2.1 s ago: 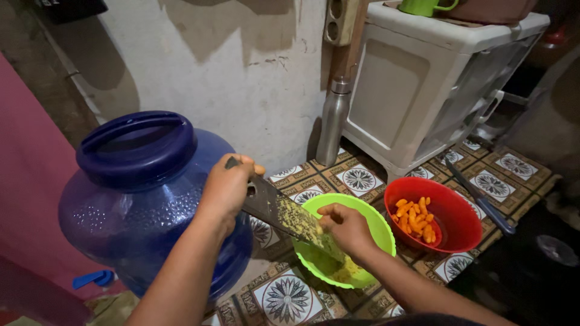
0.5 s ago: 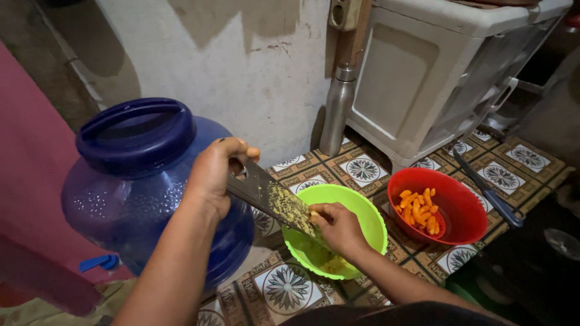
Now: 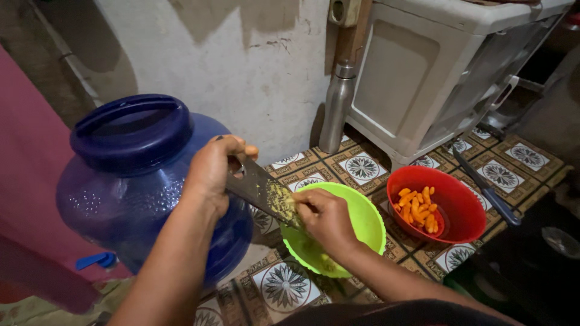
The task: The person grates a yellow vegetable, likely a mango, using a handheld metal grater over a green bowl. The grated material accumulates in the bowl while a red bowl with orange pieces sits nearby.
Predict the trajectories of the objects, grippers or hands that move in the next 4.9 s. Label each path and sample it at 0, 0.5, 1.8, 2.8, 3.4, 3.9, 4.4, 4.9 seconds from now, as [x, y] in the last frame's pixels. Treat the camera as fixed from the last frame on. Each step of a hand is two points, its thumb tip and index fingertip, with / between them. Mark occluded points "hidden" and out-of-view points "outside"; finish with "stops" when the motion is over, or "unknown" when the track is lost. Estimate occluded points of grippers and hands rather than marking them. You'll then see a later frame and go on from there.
flat metal grater: [270, 196] [265, 194] [276, 202] [262, 199] [275, 192] [276, 199] [253, 185] [256, 189]
green plastic bowl: [333, 229] [333, 229] [333, 229] [333, 229] [333, 229] [333, 229] [333, 228] [324, 240]
small yellow vegetable piece: [295, 199] [282, 193] [330, 218] [307, 223] [349, 202] hidden hidden hidden
left hand: [240, 143]/[242, 144] [239, 147]/[242, 143] [239, 148]/[246, 151] [219, 122]/[221, 134] [227, 148]/[223, 143] [235, 137]/[238, 140] [216, 152]/[236, 113] [223, 150]/[239, 114]
right hand: [303, 209]/[297, 201] [296, 202]/[291, 195] [332, 231]/[327, 225] [308, 225]/[305, 223] [351, 209]/[350, 198] [364, 202]/[360, 198] [334, 221]/[334, 219] [349, 247]/[338, 229]

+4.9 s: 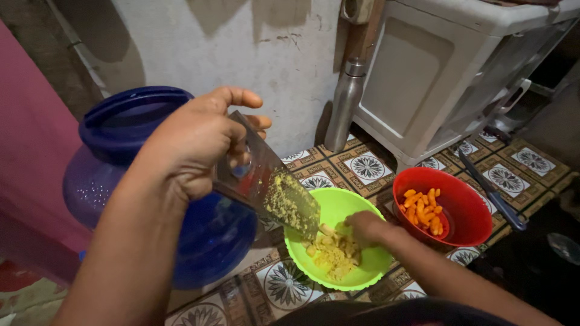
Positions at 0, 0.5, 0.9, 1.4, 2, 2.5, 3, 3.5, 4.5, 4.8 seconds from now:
flat metal grater: [272, 185] [277, 184] [279, 186] [284, 197] [282, 205] [277, 198] [282, 202] stops
green plastic bowl: [338, 238] [328, 244] [322, 244] [347, 224] stops
small yellow vegetable piece: hidden hidden hidden [344, 223] [342, 209] [306, 196] [317, 205] [315, 205] [306, 202] [324, 211]
left hand: [239, 143]/[255, 107] [248, 140]/[263, 100] [250, 138]/[263, 102] [237, 153]/[239, 115] [238, 145]/[239, 134] [250, 153]/[248, 150] [246, 159]/[251, 154] [248, 160]/[252, 152] [244, 160]/[251, 152] [248, 163]/[252, 153]
right hand: [358, 244]/[346, 226] [346, 242]/[334, 237] [347, 249]/[333, 241] [347, 228]/[346, 220] [346, 211]/[345, 203] [309, 198]/[308, 194] [321, 205]/[318, 202] [320, 206]/[316, 205] [312, 203]/[310, 199] [324, 210]/[324, 210]

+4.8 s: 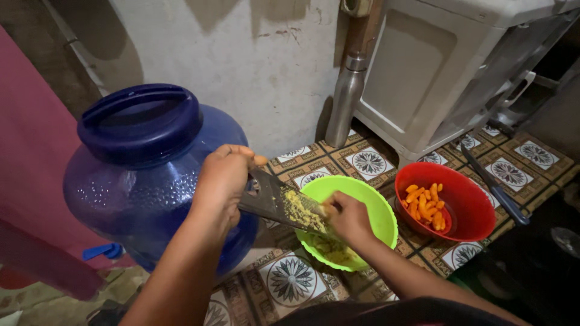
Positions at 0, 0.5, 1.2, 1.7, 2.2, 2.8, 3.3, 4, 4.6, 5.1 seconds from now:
small yellow vegetable piece: [325, 209] [327, 212] [296, 197] [296, 197] [299, 199] [316, 207] [313, 203] [332, 212] [319, 205] [321, 205]
right hand: [325, 208]/[325, 208] [329, 211]/[330, 211] [308, 203]/[305, 199] [309, 203]/[306, 199] [314, 206]/[310, 203] [321, 210]/[317, 208] [318, 205]/[314, 202] [334, 208]/[330, 206] [320, 205]/[320, 205] [324, 206]/[320, 205]

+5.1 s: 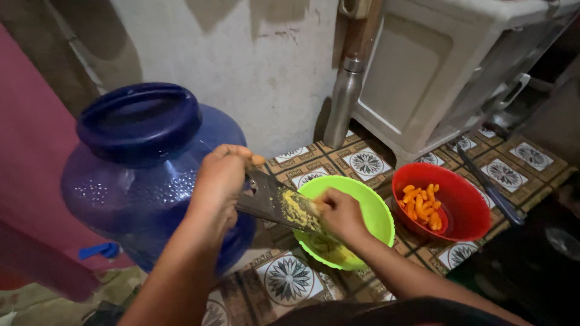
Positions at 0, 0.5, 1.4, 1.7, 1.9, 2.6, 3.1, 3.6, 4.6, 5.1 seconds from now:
flat metal grater: [282, 204] [281, 203] [283, 206] [280, 204] [284, 205] [293, 209] [285, 205] stops
small yellow vegetable piece: [318, 206] [319, 208] [327, 214] [306, 199] [326, 210] [353, 218] [317, 208] [311, 197] [319, 204] [319, 204]
right hand: [321, 207]/[317, 206] [322, 207]/[320, 206] [327, 209]/[325, 207] [309, 202]/[307, 197] [327, 209]/[327, 210] [352, 221]/[353, 214] [322, 214]/[323, 208] [313, 196]/[313, 191] [319, 205]/[319, 203] [320, 204]/[320, 205]

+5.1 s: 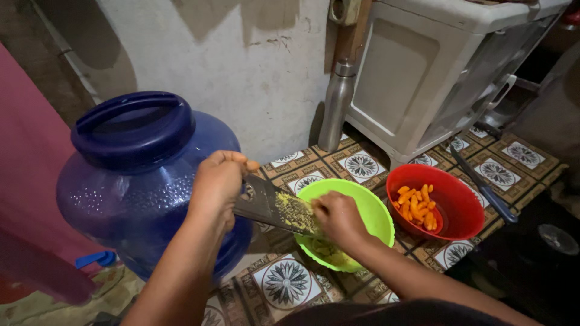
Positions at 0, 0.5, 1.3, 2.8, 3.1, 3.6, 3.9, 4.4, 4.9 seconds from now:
small yellow vegetable piece: [314, 206] [311, 205] [315, 206] [311, 204] [295, 200] [301, 201] [330, 214] stops
right hand: [314, 205]/[315, 207] [314, 207]/[312, 204] [317, 210]/[313, 206] [315, 208]/[311, 206] [305, 209]/[300, 204] [309, 209]/[305, 206] [332, 213]/[326, 210] [329, 213]/[325, 211] [326, 211]/[323, 211]

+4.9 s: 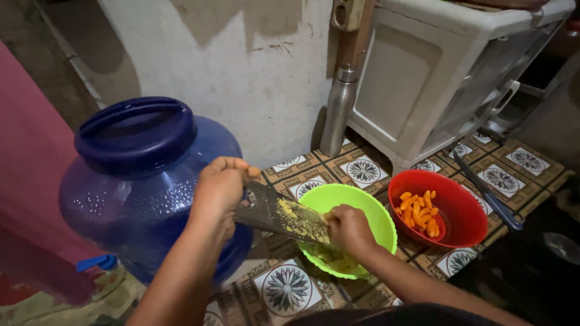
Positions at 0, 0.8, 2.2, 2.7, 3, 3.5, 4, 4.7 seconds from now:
small yellow vegetable piece: [327, 218] [290, 204] [306, 208] [313, 212] [320, 215] [324, 219] [322, 221] [336, 221]
right hand: [327, 216]/[324, 216] [308, 217]/[303, 212] [313, 213]/[311, 210] [318, 215]/[313, 214] [322, 218]/[320, 219] [322, 221]/[319, 221] [327, 224]/[322, 227] [341, 225]/[339, 222]

